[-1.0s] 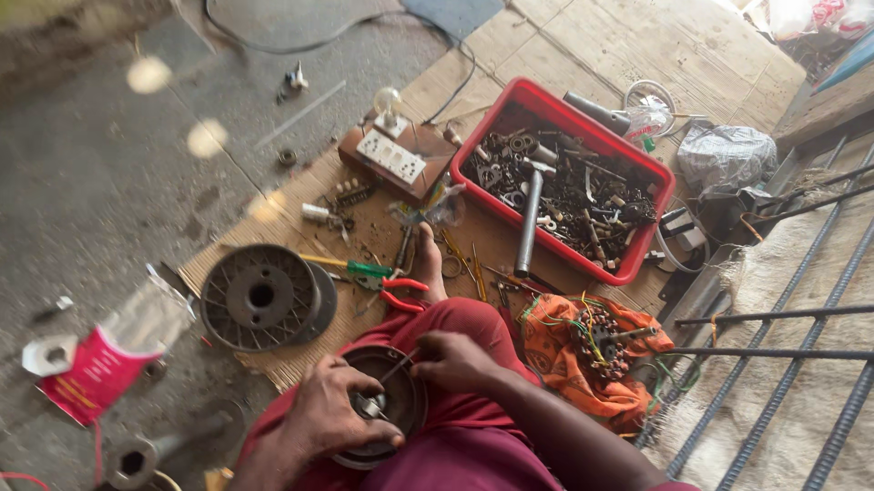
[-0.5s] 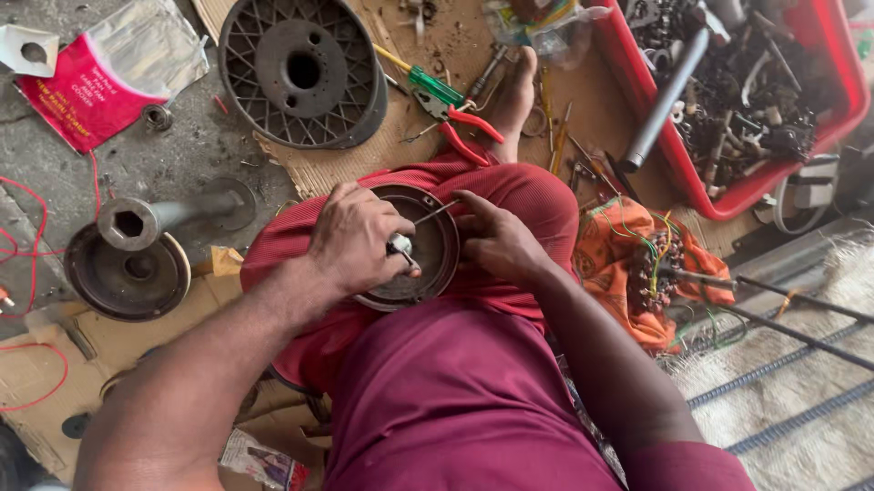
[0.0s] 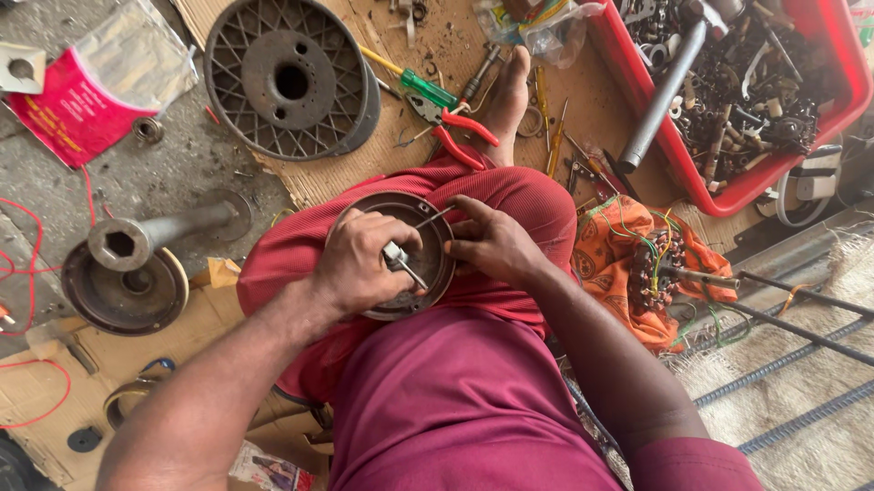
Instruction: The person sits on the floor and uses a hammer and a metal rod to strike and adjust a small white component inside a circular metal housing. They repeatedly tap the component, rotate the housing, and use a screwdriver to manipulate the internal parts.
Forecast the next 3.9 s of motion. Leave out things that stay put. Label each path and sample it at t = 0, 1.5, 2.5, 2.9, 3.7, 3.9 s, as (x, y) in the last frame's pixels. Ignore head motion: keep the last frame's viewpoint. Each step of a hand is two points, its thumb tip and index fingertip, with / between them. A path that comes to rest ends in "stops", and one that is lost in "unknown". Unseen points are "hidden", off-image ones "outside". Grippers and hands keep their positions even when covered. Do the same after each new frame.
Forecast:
round metal housing with central shaft: (393, 254) (307, 1) (195, 46) (190, 56) (171, 54) (178, 69)
hammer with metal handle: (672, 79) (672, 79) (713, 76) (509, 103) (256, 200) (305, 238)
thin metal rod: (433, 218) (382, 56) (278, 83) (272, 85) (247, 86) hidden
left hand: (418, 284)/(411, 252) outside (199, 108)/(198, 99) (202, 123)/(213, 110) (211, 128)/(212, 113) (207, 131)/(204, 116)
right hand: (448, 244)/(449, 197) (514, 90)/(509, 49) (704, 84)/(709, 84) (509, 135)/(499, 78) (312, 191)/(276, 171) (323, 214)/(307, 144)

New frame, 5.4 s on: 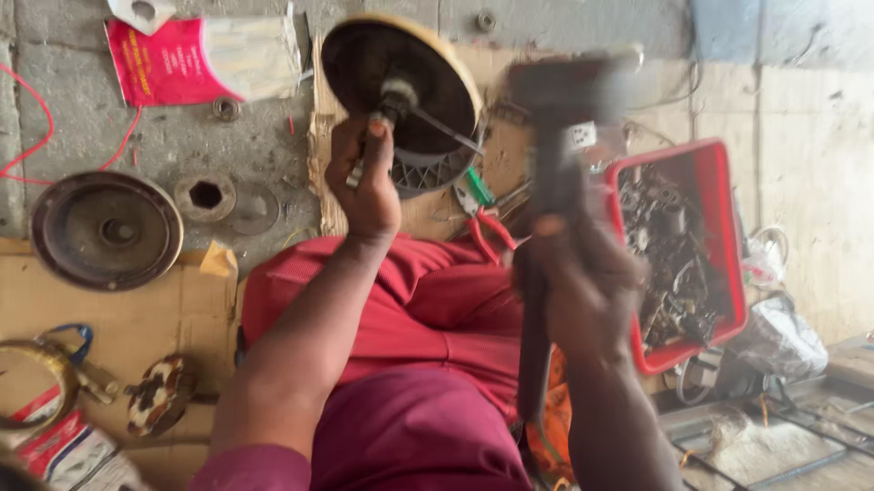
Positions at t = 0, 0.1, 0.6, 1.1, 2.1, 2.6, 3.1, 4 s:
round metal housing with central shaft: (402, 86) (410, 83) (434, 103) (436, 89) (428, 67) (451, 130) (441, 137) (470, 128)
hammer with metal handle: (550, 211) (601, 189) (488, 265) (529, 260) (512, 253) (504, 385) (517, 369) (517, 369)
thin metal rod: (448, 131) (455, 131) hidden hidden (443, 104) (457, 183) (453, 190) (421, 162)
left hand: (381, 129)/(385, 124) (391, 123)/(396, 125) (407, 135)/(411, 135) (417, 126)/(412, 124) (398, 97)/(398, 96) (472, 124)/(454, 120) (445, 154)/(450, 109) (416, 183)/(416, 155)
right hand: (551, 223)/(573, 164) (579, 231)/(622, 165) (468, 234)/(475, 192) (500, 211)/(511, 168) (520, 211)/(505, 199) (482, 364)/(477, 356) (565, 213)/(536, 175) (493, 131)/(478, 97)

